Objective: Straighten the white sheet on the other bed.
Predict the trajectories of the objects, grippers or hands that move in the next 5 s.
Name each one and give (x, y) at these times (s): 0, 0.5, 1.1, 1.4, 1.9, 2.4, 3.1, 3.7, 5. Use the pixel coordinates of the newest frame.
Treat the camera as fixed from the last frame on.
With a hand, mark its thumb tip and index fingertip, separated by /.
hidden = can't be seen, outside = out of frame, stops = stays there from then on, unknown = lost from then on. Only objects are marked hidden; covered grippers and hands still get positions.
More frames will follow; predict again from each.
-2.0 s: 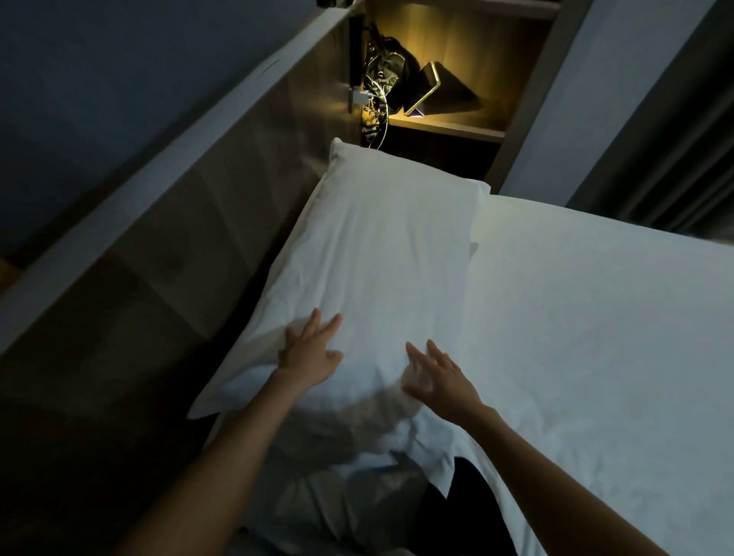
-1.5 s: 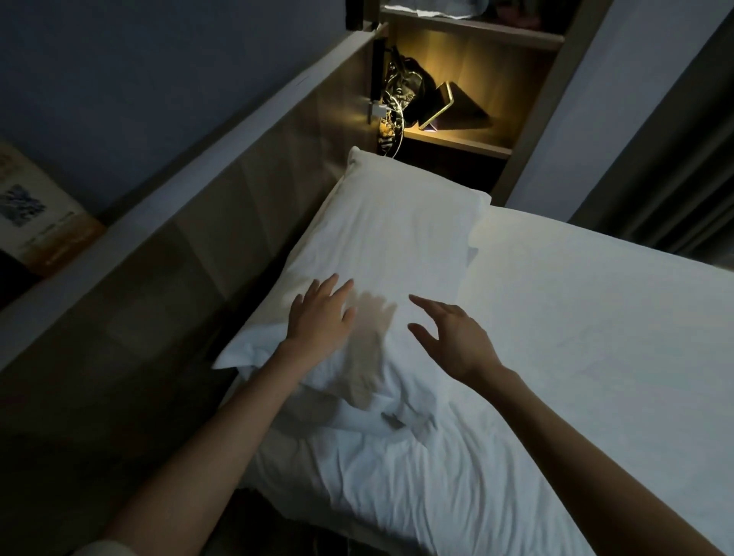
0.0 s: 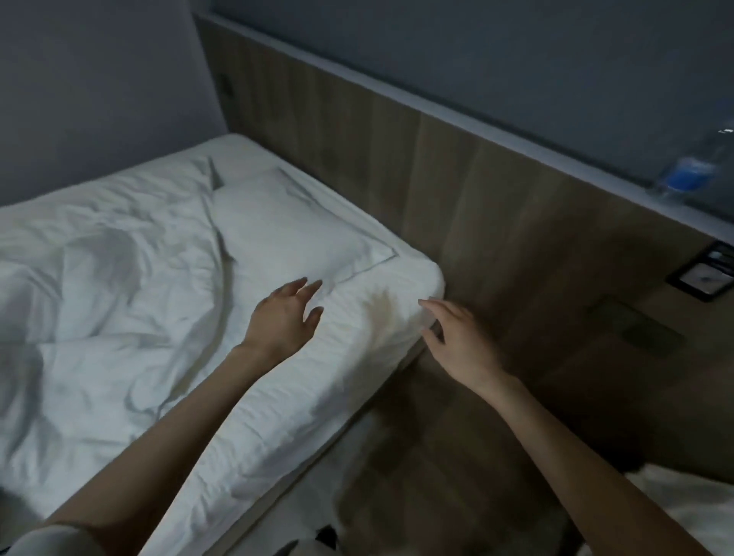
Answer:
white pillow: (292, 235) (292, 235) (292, 235) (292, 235) (287, 245) (283, 248) (325, 192) (341, 194) (341, 194)
left hand: (318, 307)/(317, 278) (230, 284)/(220, 262) (274, 225)/(256, 217) (275, 227)/(259, 220) (301, 239)/(280, 234) (300, 248)/(275, 240) (352, 201)/(326, 193) (321, 189)/(304, 178) outside
right hand: (423, 325)/(421, 298) (322, 265)/(318, 248) (337, 199)/(338, 192) (331, 201)/(337, 193) (315, 226)/(328, 214) (319, 227)/(335, 222) (357, 163)/(366, 154) (346, 169)/(334, 155) (71, 473)/(52, 455)

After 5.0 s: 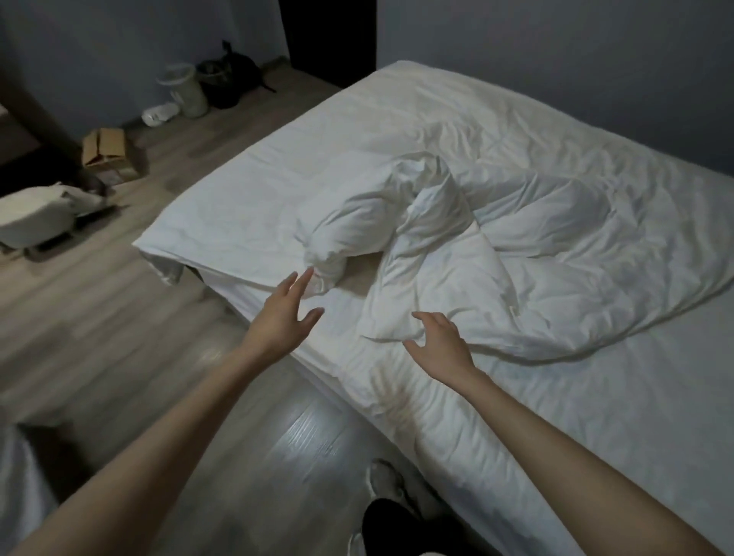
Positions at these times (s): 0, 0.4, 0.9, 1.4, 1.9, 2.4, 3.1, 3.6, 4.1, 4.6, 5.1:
white duvet sheet: (442, 201) (442, 201) (396, 186) (379, 187) (374, 183) (415, 246) (524, 333) (662, 541) (606, 533) (460, 250) (460, 250)
left hand: (321, 307)/(309, 264) (324, 231)/(313, 196) (339, 235)/(330, 203) (331, 243)/(334, 220) (321, 279)/(342, 244) (468, 419)/(479, 382) (567, 545)/(544, 527) outside outside outside (202, 404)/(211, 349)
right hand: (406, 338)/(414, 312) (369, 284)/(386, 273) (370, 299)/(400, 276) (392, 315)/(398, 309) (443, 318)/(440, 320) (594, 522)/(585, 539) outside outside outside outside (289, 407)/(291, 382)

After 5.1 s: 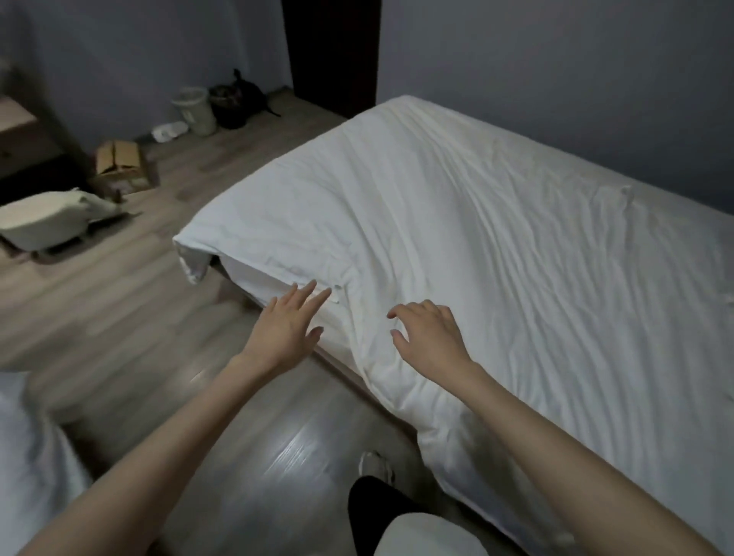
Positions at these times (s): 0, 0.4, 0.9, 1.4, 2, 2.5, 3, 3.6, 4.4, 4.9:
white duvet sheet: (493, 264) (493, 264) (493, 264) (493, 264) (326, 211) (301, 191) (432, 242) stops
left hand: (319, 328)/(325, 286) (231, 220)/(237, 189) (210, 210)/(223, 186) (216, 219)/(236, 199) (218, 248)/(248, 238) (167, 226)/(195, 207) (131, 216)/(160, 200) (108, 82)/(120, 62) outside outside
right hand: (393, 324)/(389, 311) (292, 224)/(291, 216) (268, 211)/(274, 205) (250, 255)/(266, 240) (286, 276)/(290, 260) (218, 229)/(229, 225) (184, 225)/(198, 220) (135, 113)/(147, 102) (212, 15)/(220, 1) outside

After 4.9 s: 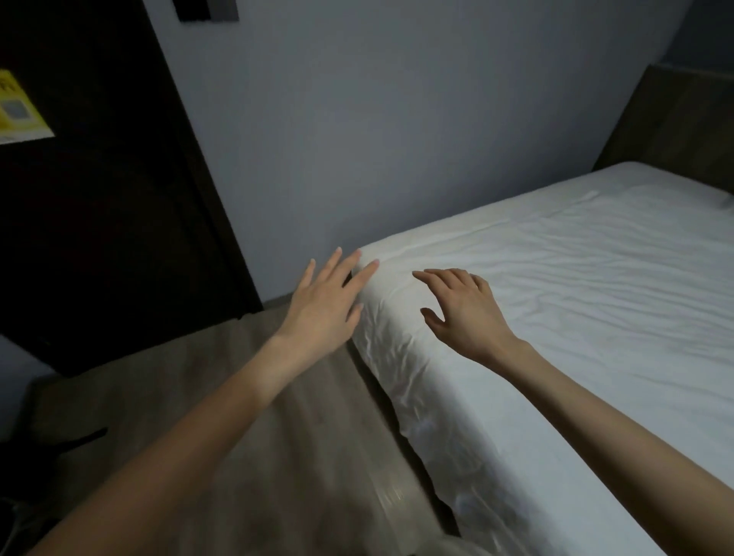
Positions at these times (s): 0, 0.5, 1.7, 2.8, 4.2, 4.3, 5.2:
left hand: (360, 297)/(373, 251) (338, 182)/(350, 152) (392, 123)/(408, 110) (486, 156)/(502, 153) (596, 140)/(612, 139) (603, 139)/(619, 139) (629, 154)/(645, 158)
right hand: (423, 307)/(417, 271) (385, 215)/(388, 193) (394, 149)/(409, 141) (465, 172)/(481, 172) (577, 151)/(593, 153) (584, 150)/(599, 153) (609, 163)/(621, 168)

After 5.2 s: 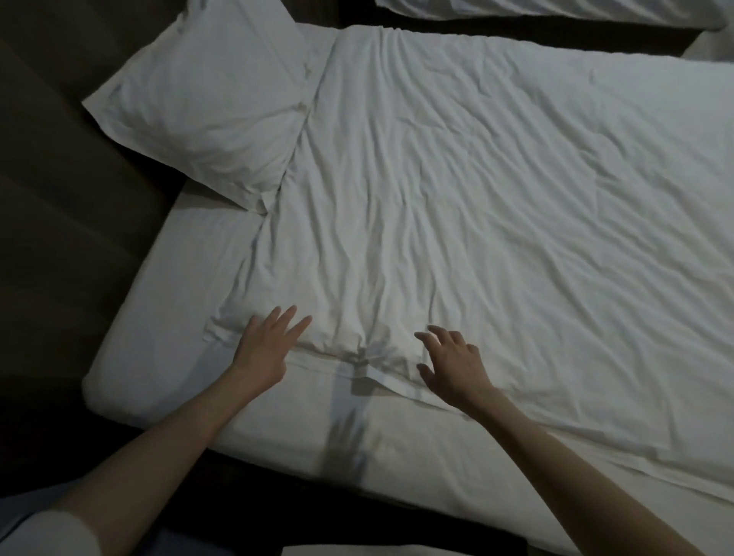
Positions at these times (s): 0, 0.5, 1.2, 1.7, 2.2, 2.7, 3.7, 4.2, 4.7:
white duvet sheet: (510, 229) (510, 229) (440, 247) (439, 233) (440, 256) (452, 267) (501, 181) (502, 145) (466, 148)
left hand: (280, 355)/(307, 310) (239, 324)/(269, 283) (245, 342)/(276, 303) (242, 317)/(246, 305) (216, 391)/(235, 358) (250, 388)/(280, 348) (215, 215)/(233, 200) (242, 89)/(260, 75) (303, 67)/(312, 60)
right hand: (418, 362)/(418, 329) (329, 341)/(339, 312) (346, 369)/(354, 331) (334, 315)/(342, 312) (326, 384)/(333, 371) (371, 421)/(373, 377) (431, 265)/(432, 244) (464, 116)/(461, 96) (458, 89)/(454, 77)

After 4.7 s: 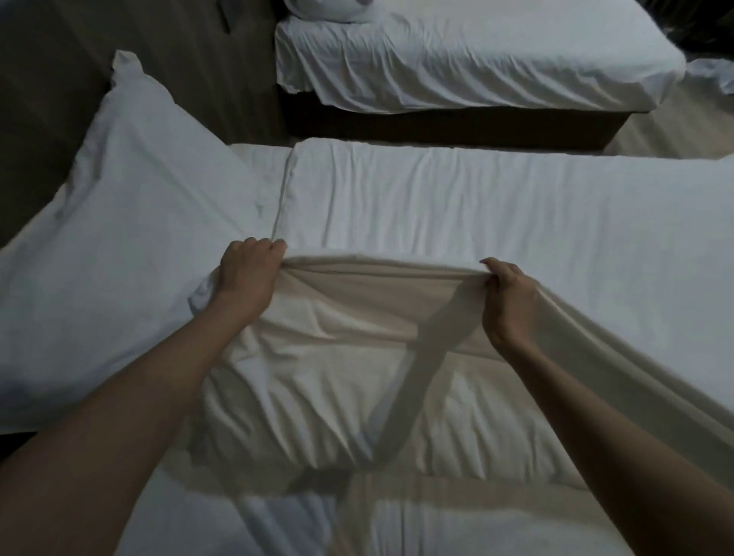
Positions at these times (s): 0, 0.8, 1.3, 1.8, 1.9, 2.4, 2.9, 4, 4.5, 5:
white duvet sheet: (482, 298) (474, 306) (602, 309) stops
left hand: (262, 264)/(274, 249) (346, 334)/(345, 310) (341, 380)/(337, 329) outside outside outside outside outside outside outside
right hand: (499, 281)/(487, 260) (440, 320)/(429, 288) (452, 408)/(441, 362) outside outside outside outside outside outside outside

